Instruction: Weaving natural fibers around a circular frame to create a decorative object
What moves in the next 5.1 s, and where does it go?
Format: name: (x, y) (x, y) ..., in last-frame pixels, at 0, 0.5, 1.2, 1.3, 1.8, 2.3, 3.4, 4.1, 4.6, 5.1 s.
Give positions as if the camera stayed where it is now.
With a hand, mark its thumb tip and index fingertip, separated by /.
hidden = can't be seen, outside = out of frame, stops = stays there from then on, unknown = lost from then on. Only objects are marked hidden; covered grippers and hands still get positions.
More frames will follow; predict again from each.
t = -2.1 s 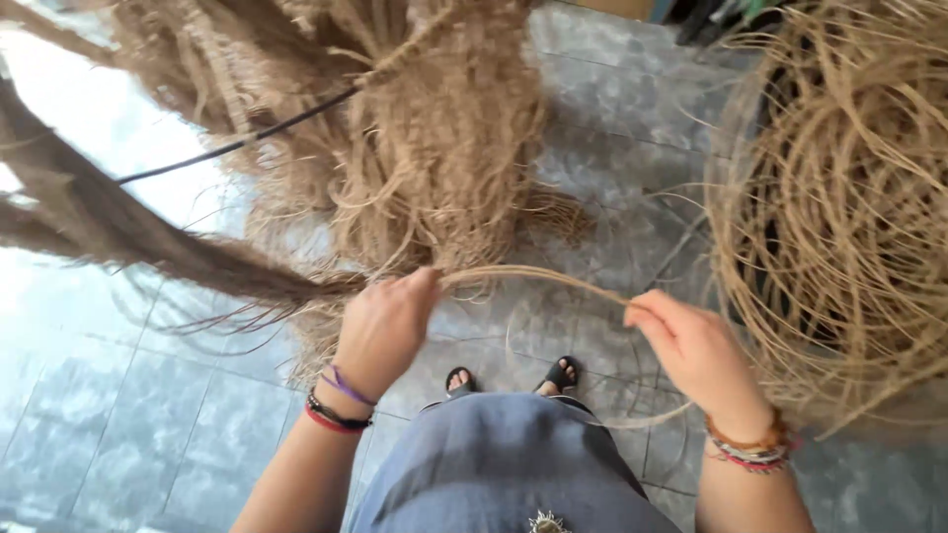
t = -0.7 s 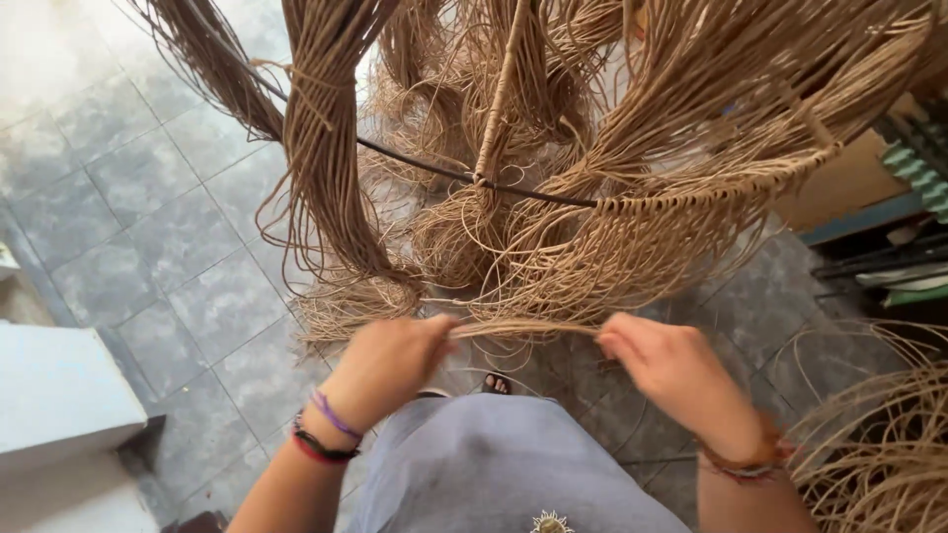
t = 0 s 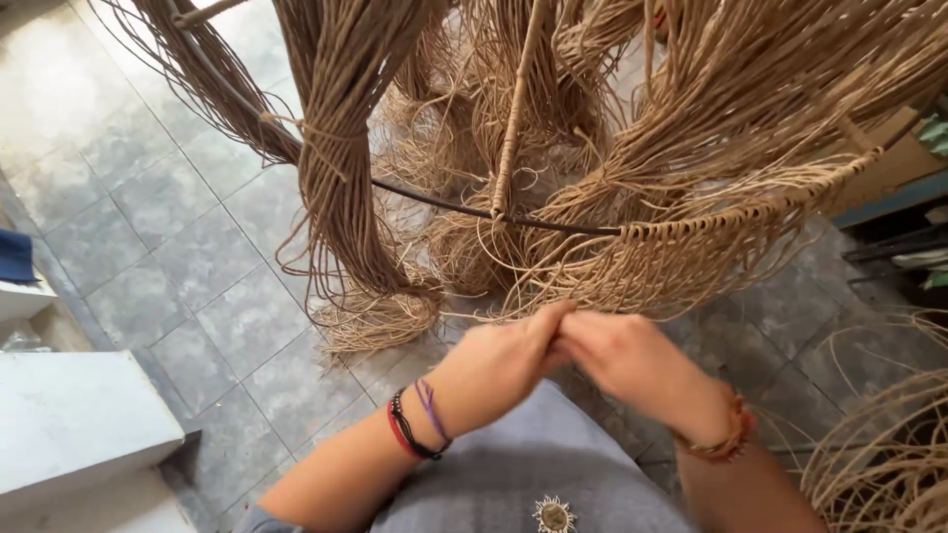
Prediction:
tan fiber strand: (551, 341) (525, 321) (532, 318) (533, 318) (559, 208) (566, 285) (566, 298) (571, 287) (566, 285) (584, 272)
left hand: (558, 360)/(564, 310) (514, 320)/(502, 338) (512, 318)/(507, 337) (515, 320)/(512, 323) (544, 272)/(549, 230) (563, 319)/(549, 323) (552, 331)/(538, 334) (571, 271)/(576, 237) (519, 296)/(526, 287) (540, 284)/(521, 277)
right hand: (557, 346)/(563, 349) (550, 334)/(533, 302) (555, 331)/(562, 339) (557, 327)/(560, 333) (591, 220)/(583, 206) (594, 300)/(580, 281) (587, 287)/(574, 290) (581, 287)/(572, 285) (585, 290)/(572, 289) (584, 290)/(562, 295)

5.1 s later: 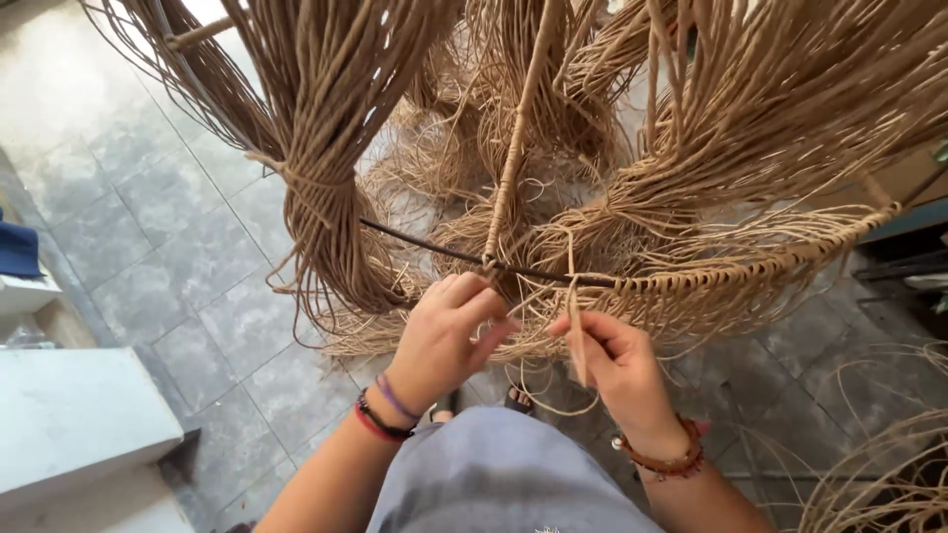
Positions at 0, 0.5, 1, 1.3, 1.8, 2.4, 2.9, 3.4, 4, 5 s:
tan fiber strand: (572, 311) (552, 331) (559, 306) (554, 305) (527, 308) (539, 298) (521, 273) (523, 270) (599, 285) hidden
left hand: (525, 321)/(506, 312) (550, 370)/(539, 317) (508, 203)/(516, 270) (478, 162)/(490, 228) (485, 366)/(510, 379) (519, 319)/(515, 351) (451, 308)/(508, 286) (487, 326)/(518, 304) (598, 287)/(593, 275) outside
right hand: (572, 327)/(550, 329) (562, 335)/(544, 334) (568, 326)/(555, 328) (557, 337)/(542, 349) (516, 366)/(513, 365) (573, 291)/(578, 275) (627, 295)/(634, 270) (624, 290)/(631, 270) (617, 294)/(629, 274) outside

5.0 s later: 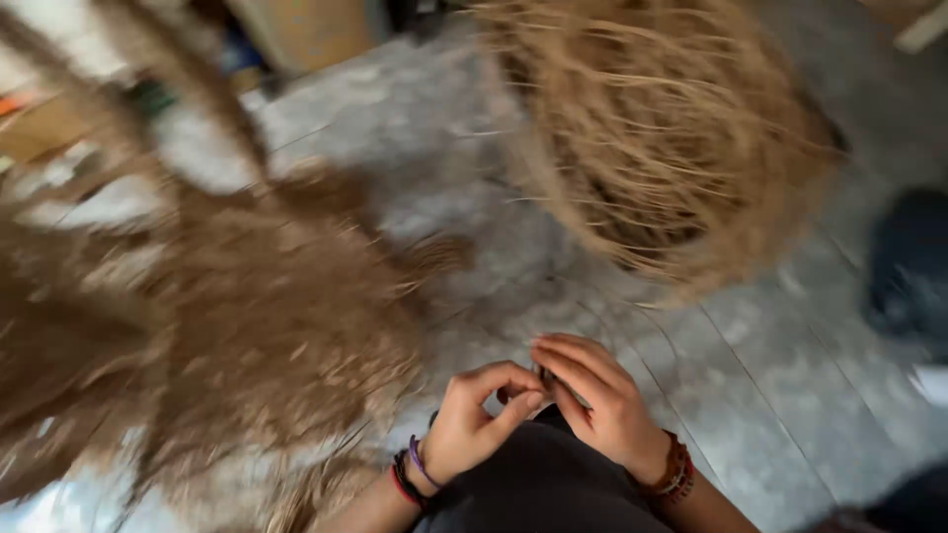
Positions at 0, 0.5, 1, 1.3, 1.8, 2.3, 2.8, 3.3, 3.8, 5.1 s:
tan fiber strand: hidden hidden (737, 167) (797, 109) (778, 105) (792, 124) (770, 97) (781, 88) (761, 93) (600, 315)
left hand: (539, 394)/(540, 397) (749, 252)/(749, 221) (728, 166)/(734, 166) (777, 177)/(786, 206) (769, 39)/(792, 60) (848, 93)/(862, 98) (826, 75)/(852, 98) (848, 78)/(872, 107) (807, 78)/(835, 99) (576, 301)/(592, 267)
right hand: (546, 381)/(531, 354) (729, 271)/(750, 222) (719, 185)/(741, 161) (816, 123)/(815, 115) (827, 216)/(833, 206) (780, 171)/(808, 144) (777, 173)/(775, 160) (797, 160)/(783, 172) (795, 158)/(774, 187) (675, 329)/(668, 347)

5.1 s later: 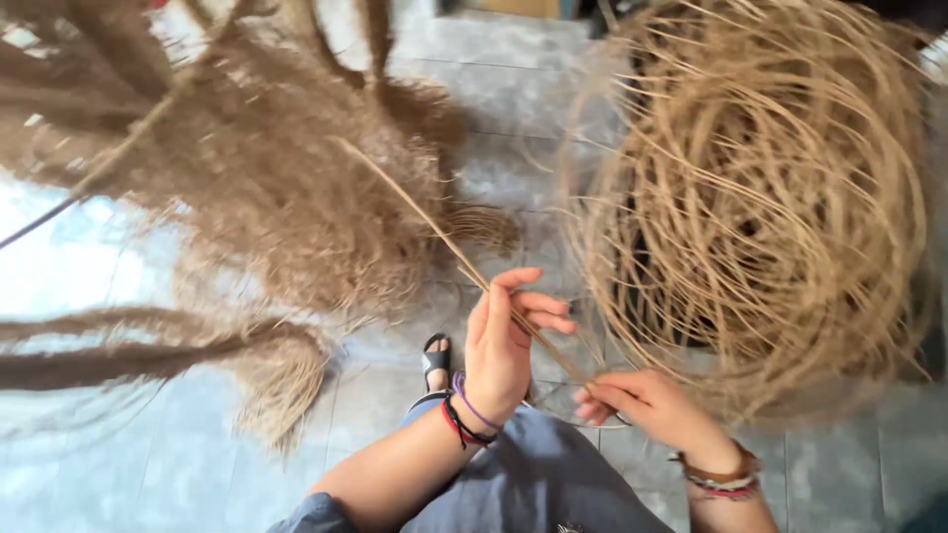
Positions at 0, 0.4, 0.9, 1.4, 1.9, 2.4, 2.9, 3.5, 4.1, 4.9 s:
tan fiber strand: (526, 326) (384, 296) (341, 302) (328, 288) (312, 271) (253, 305) (208, 326) (174, 325) (162, 272) (95, 221)
left hand: (498, 289)/(539, 274) (371, 289)/(419, 276) (217, 260)/(265, 245) (317, 317)/(314, 287) (237, 337)/(222, 305) (232, 362)/(201, 317) (218, 368)/(154, 291) (175, 335)/(169, 302) (101, 304)/(121, 287) (118, 228)/(95, 204)
right hand: (591, 390)/(576, 403) (465, 344)/(461, 367) (430, 321)/(424, 345) (364, 297)/(372, 308) (372, 243)/(372, 255) (308, 268)/(317, 274) (223, 319)/(244, 319) (189, 320)/(204, 317) (213, 257)/(233, 260) (79, 213)/(75, 204)

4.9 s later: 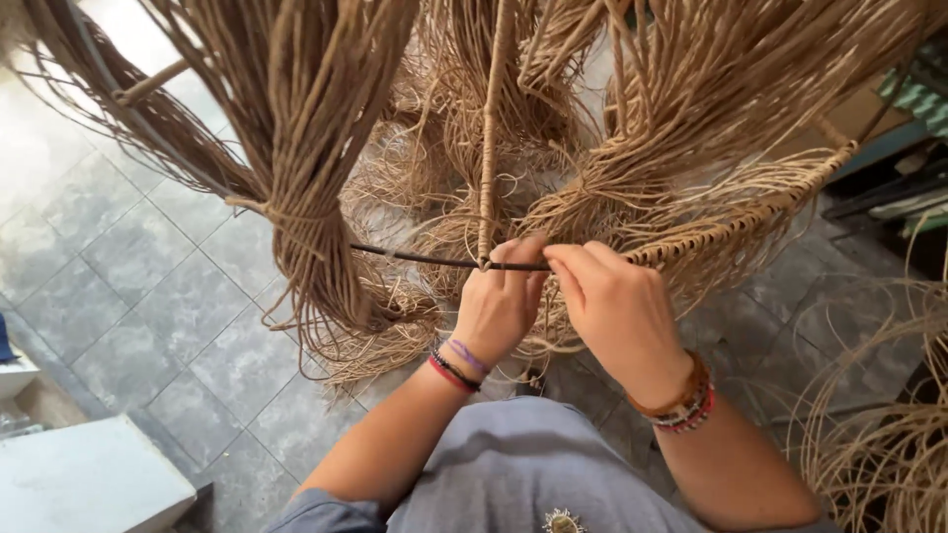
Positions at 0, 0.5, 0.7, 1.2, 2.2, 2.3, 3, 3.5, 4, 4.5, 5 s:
tan fiber strand: (545, 266) (560, 303) (570, 298) (550, 321) (554, 314) (553, 327) (545, 332) (540, 321) (534, 314) (538, 298) (524, 312)
left hand: (541, 272)/(539, 242) (567, 346)/(560, 333) (565, 283)/(559, 268) (529, 356)/(531, 322) (546, 329)/(538, 298) (530, 327)/(527, 315) (438, 339)/(429, 323) (480, 342)/(464, 278) (524, 335)/(519, 341) (523, 334)/(552, 318) (437, 187)/(447, 242)
right hand: (558, 266)/(559, 256) (556, 344)/(557, 315) (569, 305)/(570, 292) (547, 323)/(546, 341) (558, 322)/(548, 344) (561, 320)/(544, 332) (556, 331)/(538, 339) (556, 333)/(535, 336) (549, 338)/(530, 338) (564, 315)/(548, 303) (541, 333)/(530, 358)

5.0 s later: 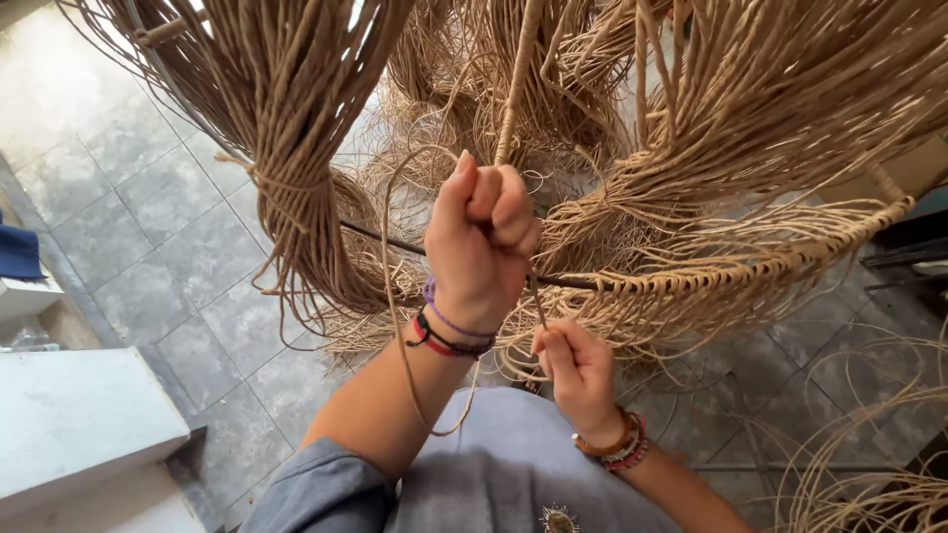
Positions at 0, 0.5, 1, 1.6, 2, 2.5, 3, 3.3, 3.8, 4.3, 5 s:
tan fiber strand: (538, 303) (519, 301) (523, 297) (534, 273) (596, 272) hidden hidden hidden hidden hidden hidden
left hand: (468, 158)/(470, 217) (471, 308)/(498, 333) (488, 313)/(486, 348) (452, 298)/(483, 279) (598, 283)/(591, 265) (660, 448)/(637, 435) outside outside outside outside outside
right hand: (551, 328)/(535, 351) (519, 353)/(516, 366) (560, 277)/(573, 264) (636, 286)/(640, 256) (613, 279)/(621, 260) (682, 412)/(676, 370) outside outside outside outside outside

